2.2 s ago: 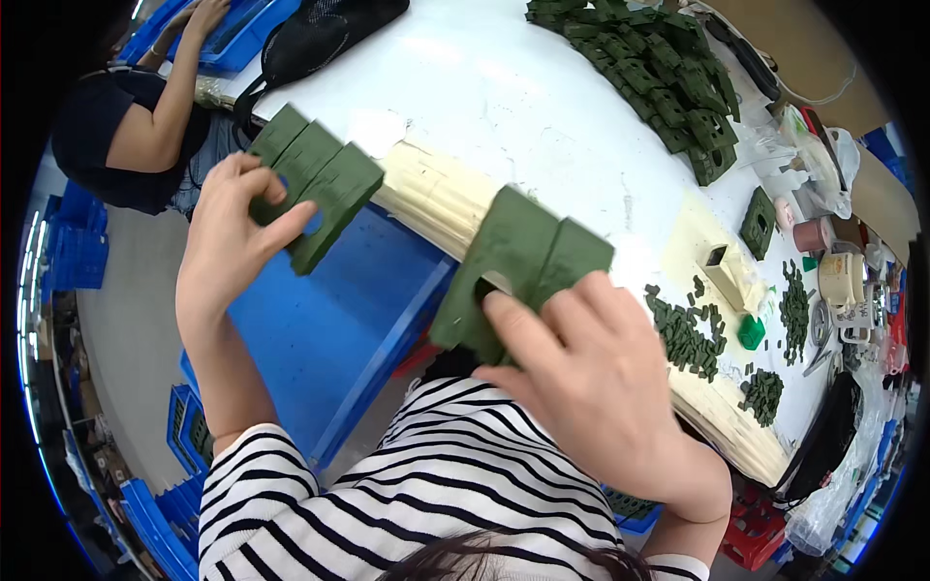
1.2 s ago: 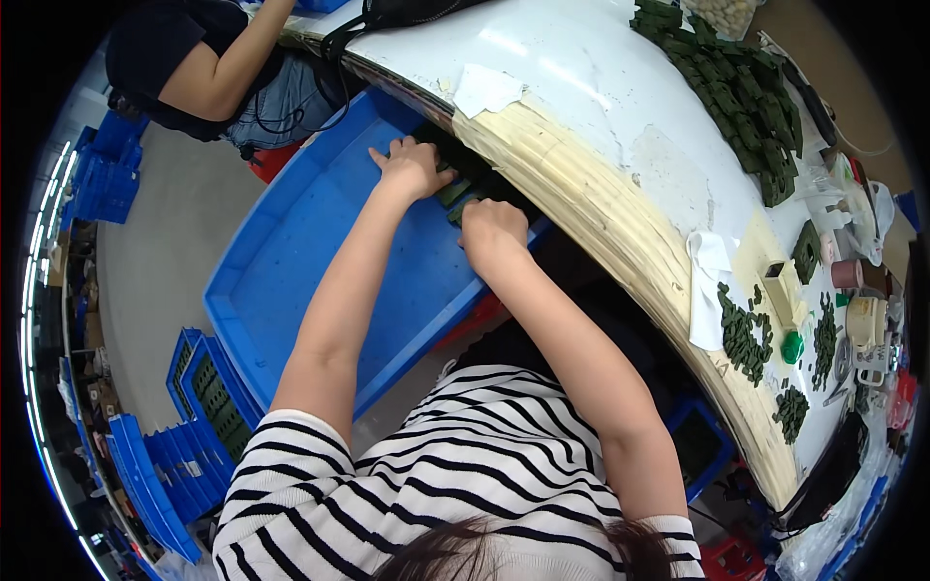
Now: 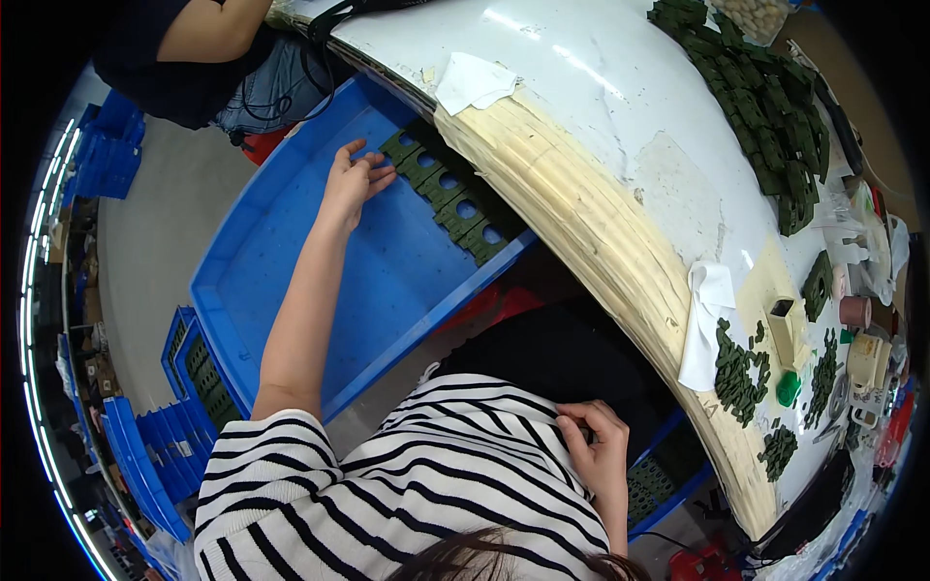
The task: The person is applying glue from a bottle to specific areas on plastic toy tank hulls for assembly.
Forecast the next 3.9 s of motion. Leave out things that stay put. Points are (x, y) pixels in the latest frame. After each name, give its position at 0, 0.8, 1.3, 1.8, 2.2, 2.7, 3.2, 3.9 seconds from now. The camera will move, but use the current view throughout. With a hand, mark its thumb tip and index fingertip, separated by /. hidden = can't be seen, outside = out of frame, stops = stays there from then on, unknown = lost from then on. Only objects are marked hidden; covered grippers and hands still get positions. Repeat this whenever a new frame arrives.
green plastic tank hull: hidden hidden hidden (806, 151) (835, 151) (833, 230) (834, 301) (810, 300)
green and white glue bottle: (790, 378) (790, 378) (790, 378) (790, 378) (790, 378) (823, 387) hidden (862, 353)
left hand: (369, 156)/(362, 144) (335, 151)/(331, 140) (823, 137)/(823, 112) (808, 148)/(814, 131) (824, 144)/(842, 133) (809, 227)/(847, 203) (795, 304)/(859, 261) (774, 303)/(827, 272)
right hand: (562, 418)/(564, 409) (568, 425)/(572, 417) (588, 432)/(592, 424) (651, 467)/(656, 451) (775, 445)/(785, 433) (823, 401)/(836, 383) unknown

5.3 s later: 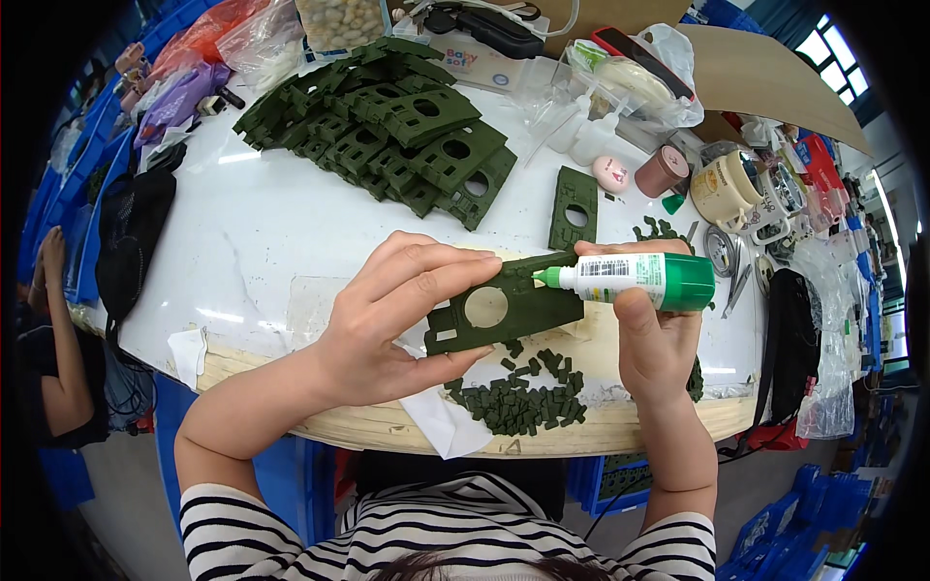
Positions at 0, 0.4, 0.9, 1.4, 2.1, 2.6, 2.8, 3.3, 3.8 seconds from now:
green plastic tank hull: (503, 304) (504, 303) (503, 302) (503, 301) (498, 368) (498, 376) stops
green and white glue bottle: (632, 277) (635, 276) (634, 281) (656, 271) (643, 303) (622, 299) (598, 324) (585, 319) (582, 320)
right hand: (616, 296)/(618, 253) (626, 291)/(627, 250) (622, 300)/(621, 259) (670, 287)/(646, 248) (664, 329)/(625, 268) (623, 326)/(608, 268) (581, 365)/(577, 288) (560, 357)/(558, 292) (561, 356)/(561, 293)

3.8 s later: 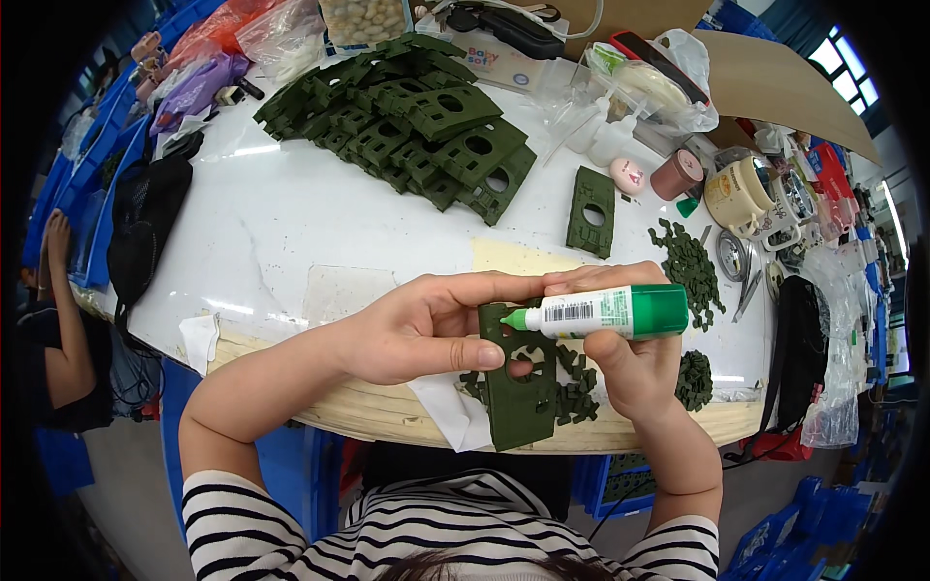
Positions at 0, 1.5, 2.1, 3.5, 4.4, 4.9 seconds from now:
green plastic tank hull: (519, 373) (518, 372) (519, 373) (520, 372) (372, 291) (397, 243)
green and white glue bottle: (603, 312) (644, 290) (644, 287) (639, 295) (664, 271) (678, 264)
left hand: (501, 352)/(545, 283) (502, 353)/(546, 283) (502, 353)/(547, 282) (506, 350)/(549, 278) (332, 297)/(366, 245) (380, 242)/(357, 177)
right hand: (581, 348)/(581, 287) (668, 309)/(626, 272) (660, 305)/(627, 268) (641, 311)/(625, 275) (705, 259)/(649, 255) (705, 259)/(668, 242)

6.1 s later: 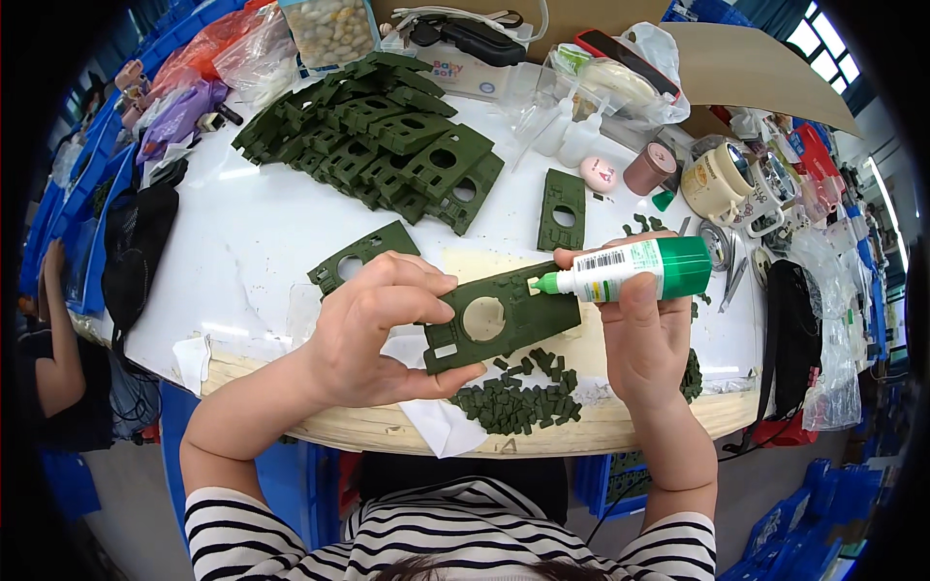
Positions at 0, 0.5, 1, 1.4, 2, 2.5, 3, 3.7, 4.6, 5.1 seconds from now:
green plastic tank hull: (501, 314) (502, 317) (502, 317) (502, 315) (502, 316) (518, 355) (520, 368) (497, 388) stops
green and white glue bottle: (629, 272) (629, 275) (630, 275) (632, 275) (631, 279) (627, 293) (627, 281) (580, 302) (579, 310) (580, 310)
left hand: (474, 364)/(448, 304) (476, 367)/(447, 311) (476, 370)/(444, 311) (470, 367)/(439, 305) (464, 370)/(432, 310) (474, 390)/(472, 281) (472, 403)/(491, 282) (471, 344)/(518, 295) stops
right hand: (639, 281)/(615, 246) (631, 291)/(613, 251) (636, 290)/(613, 252) (644, 286)/(615, 251) (640, 292)/(612, 252) (638, 322)/(608, 265) (663, 298)/(606, 257) (585, 327)/(568, 274) (575, 340)/(564, 281) (587, 336)/(561, 284)

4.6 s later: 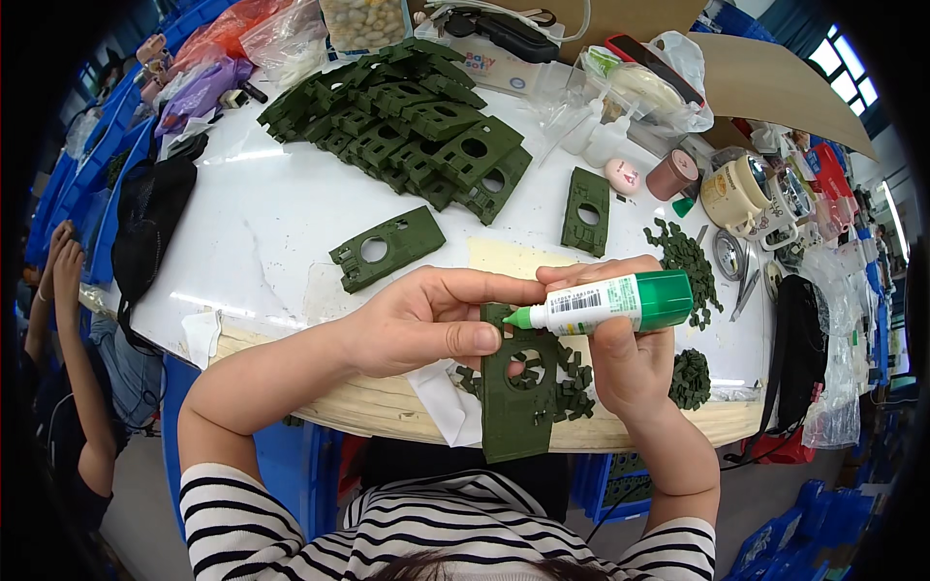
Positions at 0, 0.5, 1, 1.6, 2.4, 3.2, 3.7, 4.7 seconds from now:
green plastic tank hull: (519, 381) (518, 380) (518, 380) (518, 380) (515, 378) (514, 379) (514, 377) (322, 173)
green and white glue bottle: (607, 304) (609, 303) (606, 308) (619, 295) (639, 284) (641, 286) (638, 290) (702, 256)
right hand: (604, 332)/(592, 276) (616, 328)/(590, 278) (604, 333)/(583, 281) (634, 312)/(598, 270) (662, 295)/(623, 268) (667, 294)/(622, 270) (668, 301)/(617, 273) (748, 255)/(688, 231)

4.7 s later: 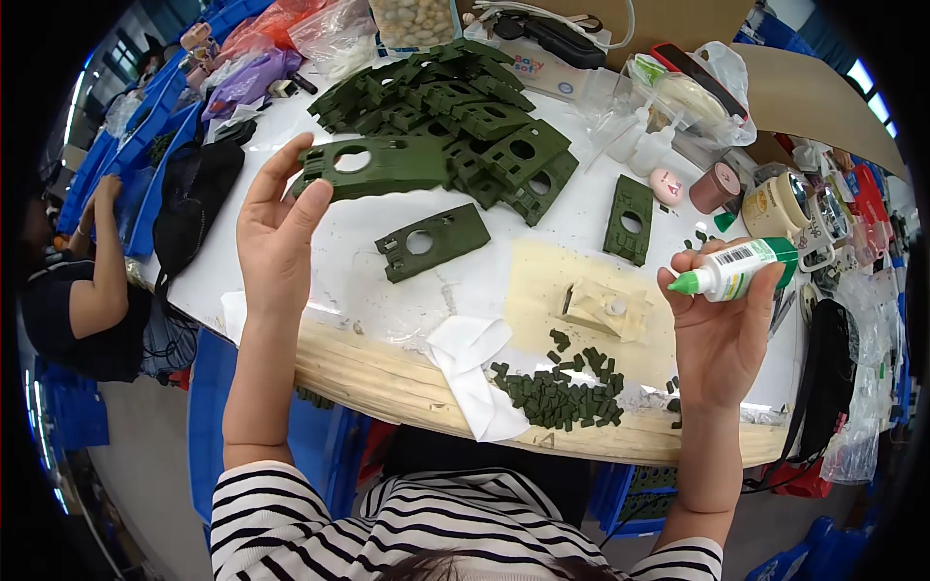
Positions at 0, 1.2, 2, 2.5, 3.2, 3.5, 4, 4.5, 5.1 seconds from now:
green plastic tank hull: (371, 164) hidden (407, 222) stops
green plastic tank hull: (520, 154) (526, 149) (593, 295) stops
green and white glue bottle: (738, 269) (733, 268) (711, 282) (705, 285) (707, 285) (706, 286) (708, 284) (704, 287) (713, 282)
left hand: (329, 185)/(313, 137) (520, 181)/(489, 150) (532, 331)/(553, 257) (521, 332)/(543, 257) (522, 333)/(545, 257) (522, 333)/(546, 257) (530, 331)/(552, 255) (530, 331)/(552, 255) (523, 329)/(547, 249)
right hand: (783, 271)/(726, 243) (771, 270)/(723, 241) (725, 296)/(700, 253) (701, 298)/(700, 257) (701, 297)/(701, 259) (704, 298)/(701, 259) (716, 295)/(703, 257) (702, 297)/(698, 261) (731, 292)/(705, 256)

